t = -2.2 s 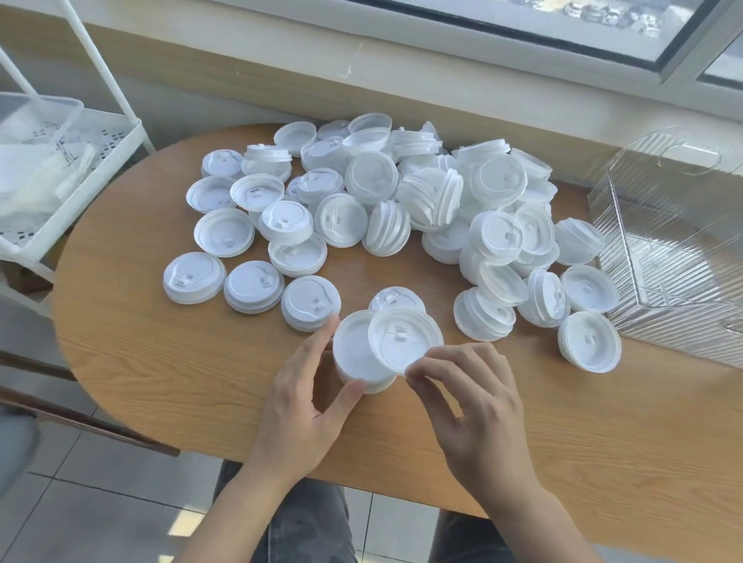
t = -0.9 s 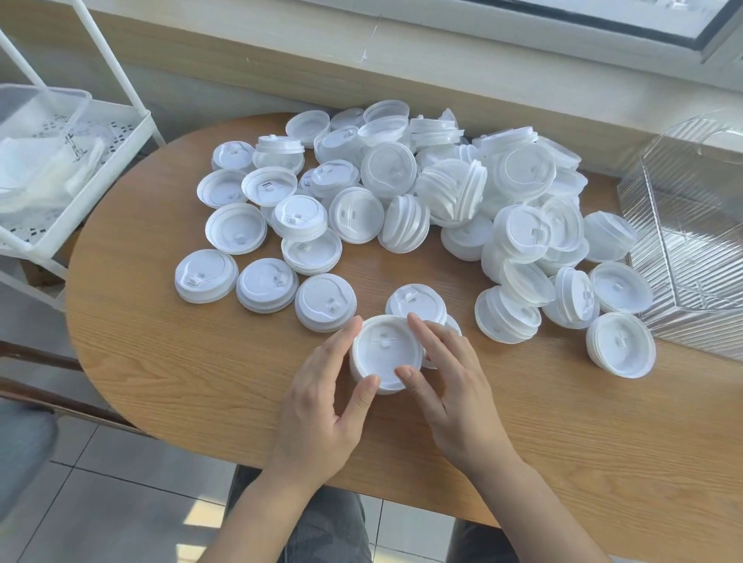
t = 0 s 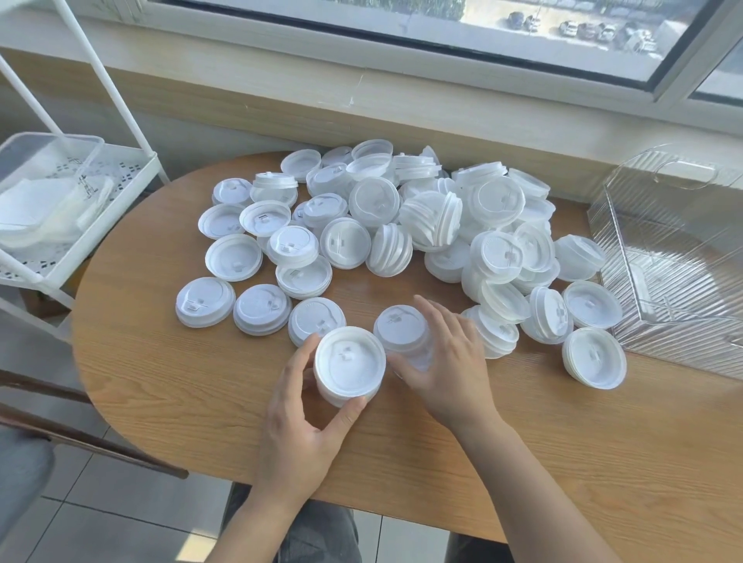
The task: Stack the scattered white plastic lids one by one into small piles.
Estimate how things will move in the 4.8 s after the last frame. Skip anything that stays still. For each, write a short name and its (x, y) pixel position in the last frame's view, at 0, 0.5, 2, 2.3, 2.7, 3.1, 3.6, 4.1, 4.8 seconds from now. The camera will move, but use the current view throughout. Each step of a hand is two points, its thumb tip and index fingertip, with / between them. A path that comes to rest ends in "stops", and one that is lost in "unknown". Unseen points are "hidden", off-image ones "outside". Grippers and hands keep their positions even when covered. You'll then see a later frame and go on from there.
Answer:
white plastic lid: (402, 329) (403, 329) (356, 363) (356, 365) (362, 357) (363, 355) (361, 358) (349, 340) hidden
white plastic lid: (418, 354) (418, 354) (418, 354) (418, 354) (421, 350) (419, 354) (408, 339) (409, 335) (359, 343)
left hand: (363, 400)/(319, 339) (362, 396)/(319, 337) (332, 381)/(328, 339) (335, 379)/(329, 338) (367, 396)/(329, 332) (372, 401)/(330, 333) (368, 399)/(330, 334) (364, 392)/(319, 332) (368, 391)/(326, 332)
right hand: (387, 353)/(418, 299) (384, 356)/(421, 293) (347, 387)/(372, 327) (343, 390)/(373, 327) (404, 376)/(422, 323) (399, 369)/(427, 317) (391, 360)/(417, 299) (403, 356)/(439, 326) (356, 375)/(387, 337)

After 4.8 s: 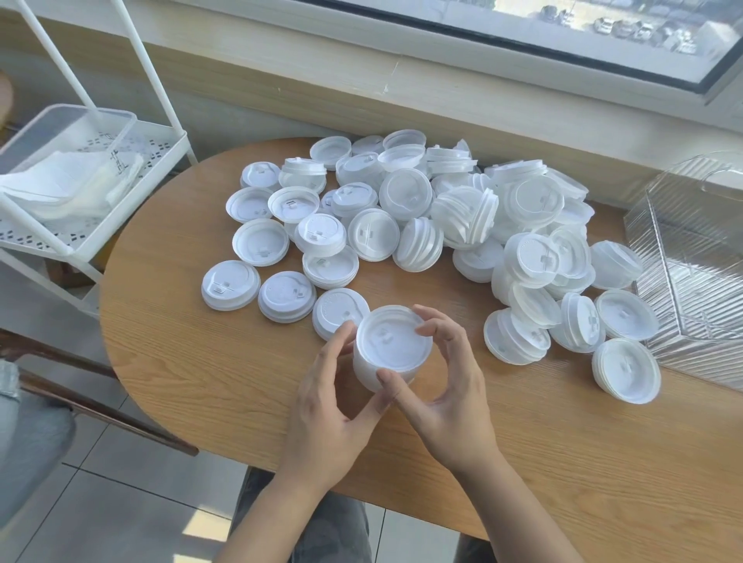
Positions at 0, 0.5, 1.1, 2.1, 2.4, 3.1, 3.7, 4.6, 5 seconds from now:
stack of white plastic lids: (387, 358) (389, 350) (357, 360) (294, 366) (292, 363) (376, 341) (377, 348) (381, 343) (380, 349)
white plastic lid: (394, 339) (390, 341) (357, 354) (291, 358) (289, 353) (378, 335) hidden hidden hidden
white plastic lid: (341, 312) (341, 312) (341, 312) (326, 311) (335, 311) (427, 307) (397, 325) (384, 334) (380, 342)
left hand: (396, 387)/(354, 325) (382, 365)/(363, 316) (349, 377)/(333, 327) (318, 398)/(272, 332) (313, 391)/(269, 329) (396, 381)/(360, 307) (397, 380)/(363, 309) (397, 381)/(362, 311) (373, 351)/(365, 303)
right hand: (384, 370)/(418, 334) (409, 343)/(414, 304) (373, 362)/(381, 318) (319, 338)/(340, 285) (317, 340)/(342, 285) (414, 333)/(435, 285) (369, 352)/(390, 303) (390, 319)/(385, 287) (386, 327)/(390, 290)

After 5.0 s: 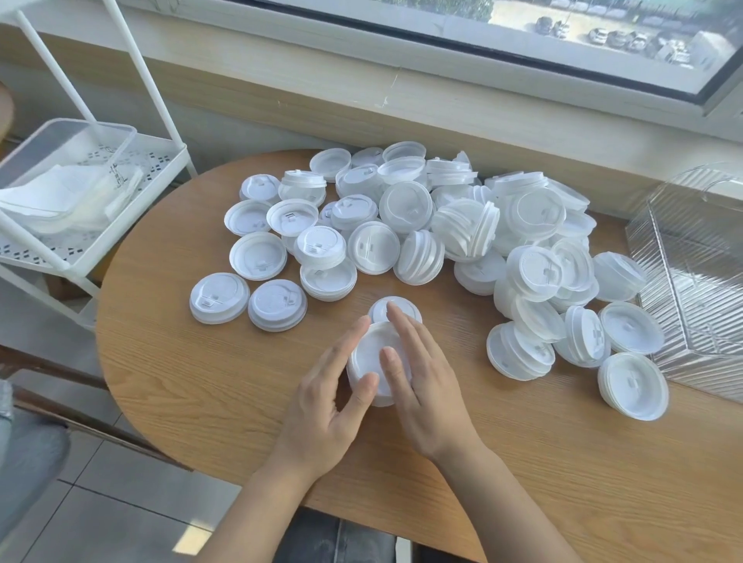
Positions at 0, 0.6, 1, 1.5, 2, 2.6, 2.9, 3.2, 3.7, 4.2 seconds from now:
stack of white plastic lids: (381, 366) (382, 364) (382, 366) (383, 366) (383, 367) (386, 367) (384, 367) (392, 363) (448, 332) (455, 323)
white plastic lid: (395, 317) (398, 320) (403, 325) (454, 321) (390, 352) (386, 360) (385, 362) (394, 358) (453, 325) (459, 317)
left hand: (374, 369)/(365, 319) (365, 370)/(362, 323) (366, 372)/(365, 325) (366, 373)/(363, 325) (360, 365)/(359, 320) (366, 372)/(367, 327) (364, 375)/(362, 328) (399, 397)/(376, 325) (464, 367)/(432, 295) (474, 359)/(440, 288)
right hand: (387, 344)/(391, 305) (417, 339)/(407, 298) (402, 345)/(397, 296) (438, 342)/(462, 291) (384, 394)/(409, 341) (401, 366)/(410, 319) (400, 369)/(408, 319) (418, 371)/(427, 314) (514, 292)/(557, 252) (510, 289)/(555, 248)

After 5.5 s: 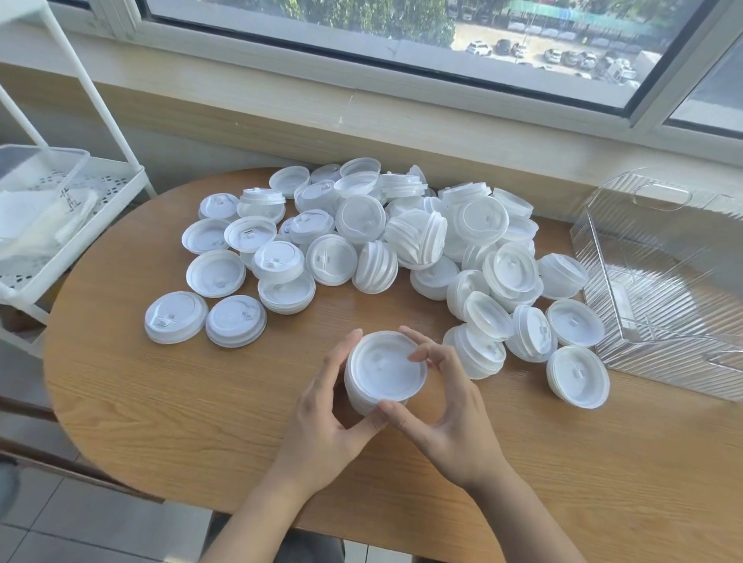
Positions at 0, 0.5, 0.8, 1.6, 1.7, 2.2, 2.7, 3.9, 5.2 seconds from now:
stack of white plastic lids: (381, 376) (382, 376) (383, 376) (405, 351) (405, 351) (401, 355) (403, 361) stops
white plastic lid: (389, 366) (383, 368) (385, 369) (408, 343) (408, 344) (404, 349) hidden hidden hidden
white plastic lid: (489, 316) (489, 316) (489, 316) (491, 314) (490, 314) (489, 303) (407, 349) (412, 348) hidden
white plastic lid: hidden hidden hidden hidden hidden hidden (493, 320) (490, 323) (415, 346)
left hand: (396, 407)/(363, 335) (374, 388)/(364, 335) (377, 392)/(366, 337) (400, 373)/(384, 313) (400, 372)/(382, 312) (395, 377)/(378, 319) (395, 370)/(379, 318) stops
right hand: (381, 402)/(409, 362) (411, 374)/(408, 332) (409, 380)/(412, 336) (491, 337)/(492, 320) (489, 336)/(489, 324) (492, 337)/(488, 335) (429, 379)/(425, 378) (483, 347)/(486, 331) (434, 373)/(431, 352)

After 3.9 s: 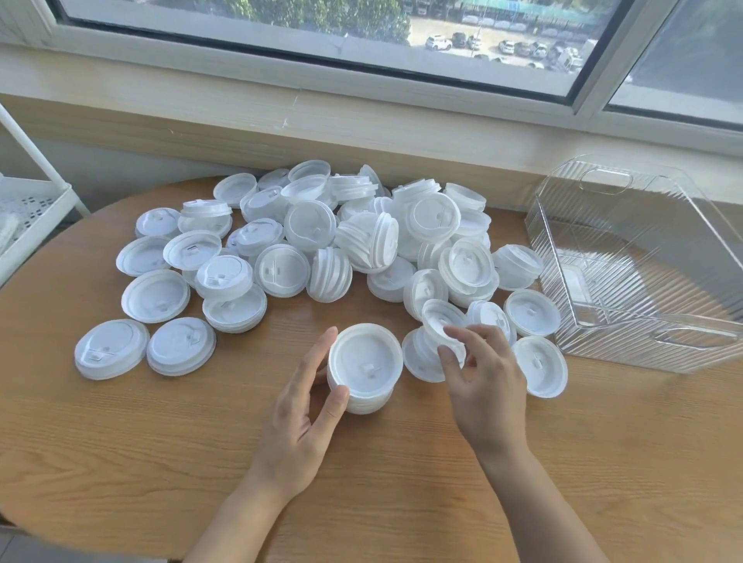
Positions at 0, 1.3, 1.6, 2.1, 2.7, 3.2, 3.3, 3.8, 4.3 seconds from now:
white plastic lid: (446, 323) (363, 359) (366, 360) (368, 362) (369, 364) (370, 357) (369, 358) (370, 357) (365, 360)
right hand: (442, 348)/(444, 331) (387, 383)/(383, 361) (386, 364)/(379, 322) (389, 370)/(390, 326) (398, 368)/(399, 327) (426, 361)/(444, 325) (424, 359)/(444, 326) (419, 360)/(449, 320) (410, 381)/(451, 304)

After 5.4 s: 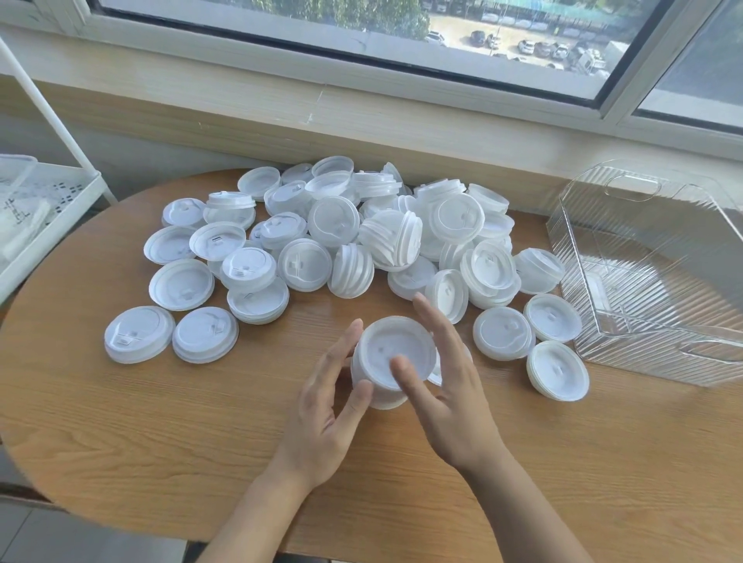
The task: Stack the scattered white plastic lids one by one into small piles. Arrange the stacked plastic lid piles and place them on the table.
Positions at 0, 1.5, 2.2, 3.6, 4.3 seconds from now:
stack of white plastic lids: (385, 368) (408, 381) (351, 360) (691, 429) (694, 393)
small bunch of white plastic lids: (396, 353) (407, 370) (352, 350) (695, 419) (701, 385)
left hand: (370, 377)/(359, 324) (409, 425)/(384, 332) (367, 408)/(319, 316) (622, 461)/(643, 371) (636, 424)/(637, 354)
right hand: (391, 358)/(413, 301) (386, 420)/(428, 328) (357, 386)/(381, 318) (690, 455)/(710, 402) (690, 410)/(716, 379)

